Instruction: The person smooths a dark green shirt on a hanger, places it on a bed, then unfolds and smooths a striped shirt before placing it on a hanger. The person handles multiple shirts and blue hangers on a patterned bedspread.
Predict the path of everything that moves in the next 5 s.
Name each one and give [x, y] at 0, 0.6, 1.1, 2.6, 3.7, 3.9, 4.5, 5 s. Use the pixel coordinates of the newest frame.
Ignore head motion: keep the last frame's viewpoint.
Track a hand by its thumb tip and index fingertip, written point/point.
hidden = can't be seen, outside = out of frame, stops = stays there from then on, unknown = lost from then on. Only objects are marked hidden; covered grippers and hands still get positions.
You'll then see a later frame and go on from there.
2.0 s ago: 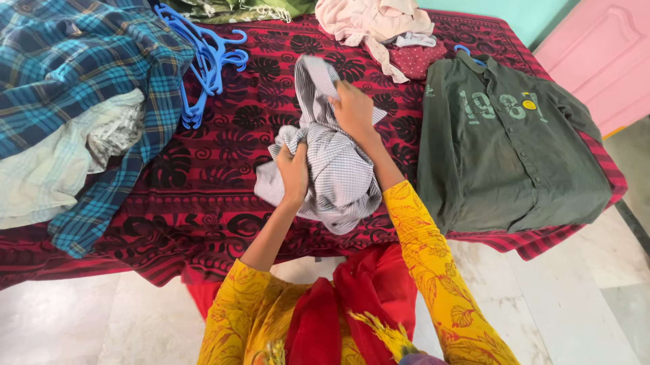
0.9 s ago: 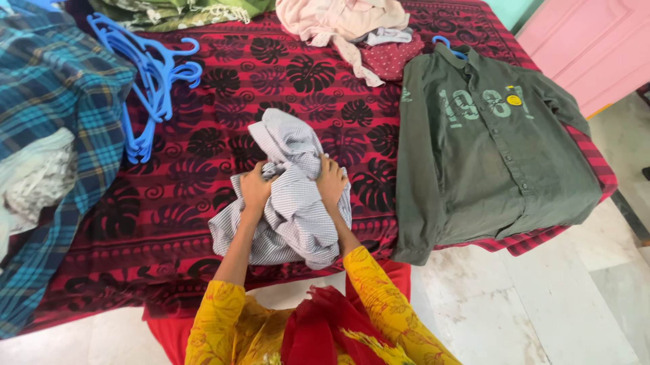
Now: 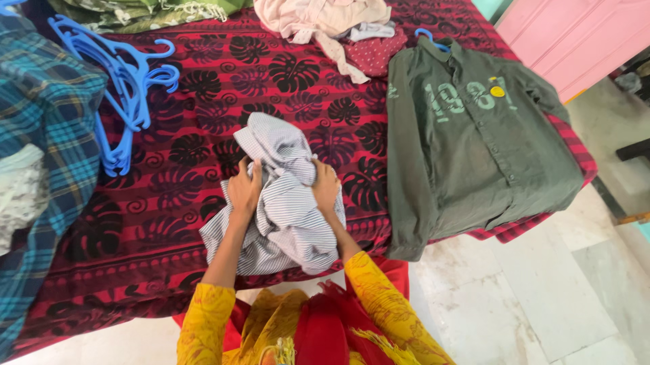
grey and white striped shirt: [280, 199] [289, 201] [280, 202] [289, 194] [288, 178] [283, 167] stops
left hand: [257, 167]/[248, 160] [273, 176]/[260, 160] [227, 157]/[219, 153] [178, 134]/[165, 138] [198, 84]/[189, 84] [194, 71]/[185, 73] [189, 63]/[179, 67] [195, 75]/[166, 64]
right hand: [299, 180]/[314, 157] [317, 179]/[313, 170] [318, 170]/[319, 164] [348, 134]/[348, 131] [327, 90]/[337, 89] [325, 77]/[335, 76] [320, 68]/[331, 66] [323, 84]/[341, 56]

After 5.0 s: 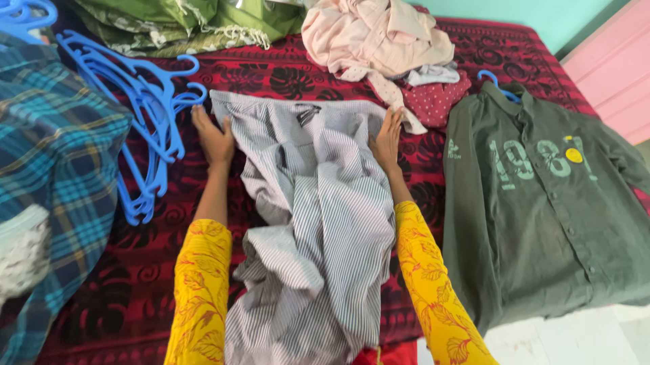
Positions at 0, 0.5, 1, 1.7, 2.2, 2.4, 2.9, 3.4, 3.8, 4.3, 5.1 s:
grey and white striped shirt: [313, 221] [310, 223] [313, 221] [317, 249] [325, 256] [322, 256] [312, 248] [310, 262] [308, 268] [317, 255] [303, 272]
left hand: [229, 117]/[200, 105] [254, 197]/[235, 176] [249, 270]/[252, 255] [278, 364]/[273, 347] outside outside/[232, 357] [252, 335]/[251, 321] [164, 348]/[176, 350] outside/[143, 364] [226, 349]/[223, 327] outside/[129, 345]
right hand: [367, 133]/[393, 106] [372, 187]/[379, 164] [368, 268]/[380, 245] [366, 333]/[367, 308] [432, 317]/[427, 304] [383, 336]/[420, 314] [359, 334]/[356, 316] [424, 318]/[427, 306] [434, 336]/[451, 318] [310, 312]/[314, 287] [335, 304]/[337, 294]

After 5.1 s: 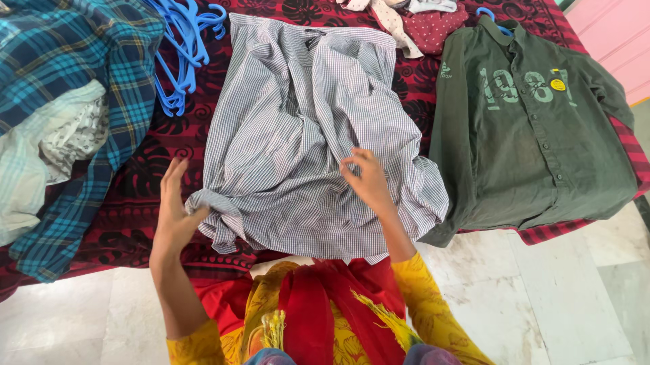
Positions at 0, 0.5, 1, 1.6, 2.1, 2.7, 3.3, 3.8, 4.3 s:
grey and white striped shirt: [317, 142] [314, 136] [321, 133] [319, 127] [319, 112] [317, 122] [317, 122] [315, 126] [327, 125]
left hand: [206, 207]/[186, 162] [271, 51]/[269, 50] [260, 22]/[234, 6] [252, 13]/[237, 4] outside [248, 37]/[233, 15] [225, 139]/[207, 119] [218, 198]/[199, 193] [275, 190]/[281, 177]
right hand: [341, 169]/[343, 163] [356, 73]/[355, 67] [385, 42]/[396, 27] [379, 28]/[391, 26] [377, 16]/[392, 12] [392, 65]/[387, 42] [398, 121]/[396, 102] [405, 191]/[412, 182] [298, 208]/[302, 179]

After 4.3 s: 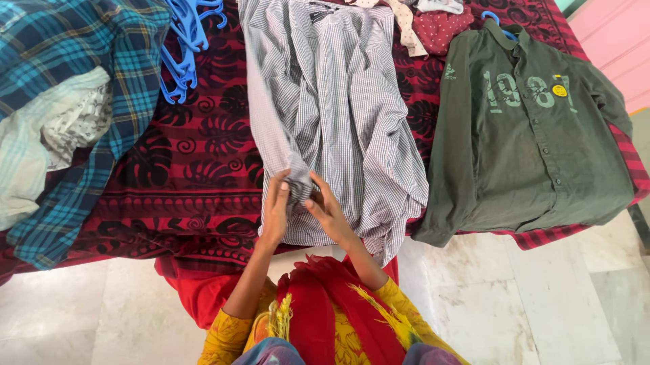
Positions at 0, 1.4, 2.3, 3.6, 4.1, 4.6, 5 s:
grey and white striped shirt: [335, 124] [340, 125] [344, 120] [343, 124] [347, 121] [347, 122] [348, 127]
left hand: [283, 185]/[289, 173] [292, 189]/[294, 183] [284, 94]/[283, 98] [301, 167]/[292, 167] [295, 179]/[297, 173] [313, 181]/[318, 170] [318, 178]/[315, 159]
right hand: [305, 203]/[309, 175] [336, 159]/[335, 152] [347, 166]/[337, 154] [367, 145]/[364, 140] [340, 161]/[349, 142] [346, 158]/[347, 152] [333, 167]/[343, 152]

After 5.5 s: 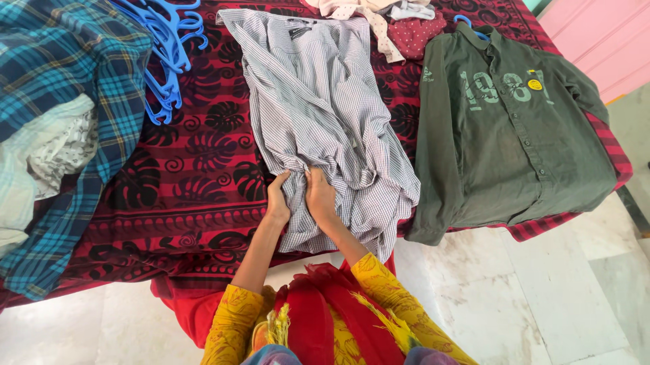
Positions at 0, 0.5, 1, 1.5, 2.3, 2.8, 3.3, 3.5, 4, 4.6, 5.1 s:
grey and white striped shirt: [325, 130] [324, 127] [318, 129] [324, 133] [309, 131] [314, 120] [312, 122] [314, 127] [316, 128] [307, 128] [303, 131]
left hand: [289, 174]/[298, 171] [240, 177]/[244, 163] [267, 197]/[265, 186] [251, 228]/[237, 195] [100, 276]/[89, 270] [145, 165]/[140, 165] [199, 139]/[193, 142] [147, 126]/[141, 130] [157, 157]/[121, 161] [168, 275]/[138, 271] [69, 289]/[62, 267]
right hand: [309, 173]/[312, 171] [337, 159]/[338, 160] [284, 202]/[282, 181] [262, 210]/[267, 202] [249, 173]/[249, 160] [293, 116]/[291, 112] [318, 124]/[318, 115] [322, 123]/[322, 114] [321, 123]/[322, 114] [254, 152]/[251, 145] [204, 130]/[197, 116]

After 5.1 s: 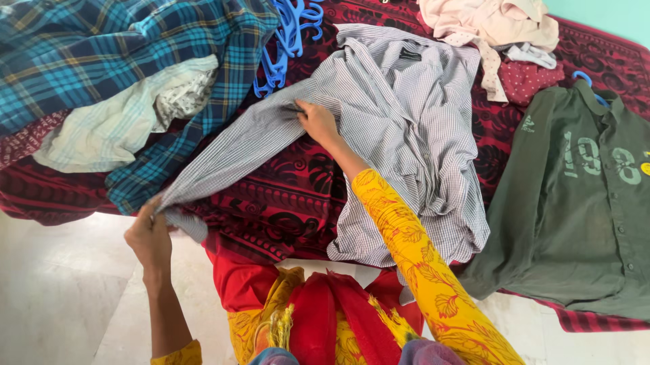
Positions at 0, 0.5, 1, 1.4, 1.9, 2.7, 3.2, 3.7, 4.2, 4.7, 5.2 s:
grey and white striped shirt: [391, 142] [389, 135] [387, 133] [387, 138] [392, 140] [398, 145] [398, 154] [378, 162] [381, 159] [377, 161] [376, 155]
left hand: [158, 216]/[159, 195] [117, 196]/[124, 179] [126, 224]/[115, 213] [226, 193]/[187, 170] [160, 187]/[156, 180] [348, 238]/[348, 226] [343, 235]/[354, 220] [269, 236]/[260, 220] [298, 237]/[305, 221] [254, 248]/[263, 237] [237, 250]/[249, 242]
right hand: [299, 114]/[298, 100] [322, 108]/[319, 113] [311, 137]/[322, 141] [277, 151]/[289, 127] [281, 141]/[284, 134] [384, 221]/[374, 213] [421, 207]/[437, 194] [411, 220]/[412, 218] [382, 233]/[392, 212] [377, 235]/[380, 229] [385, 243]/[390, 246]

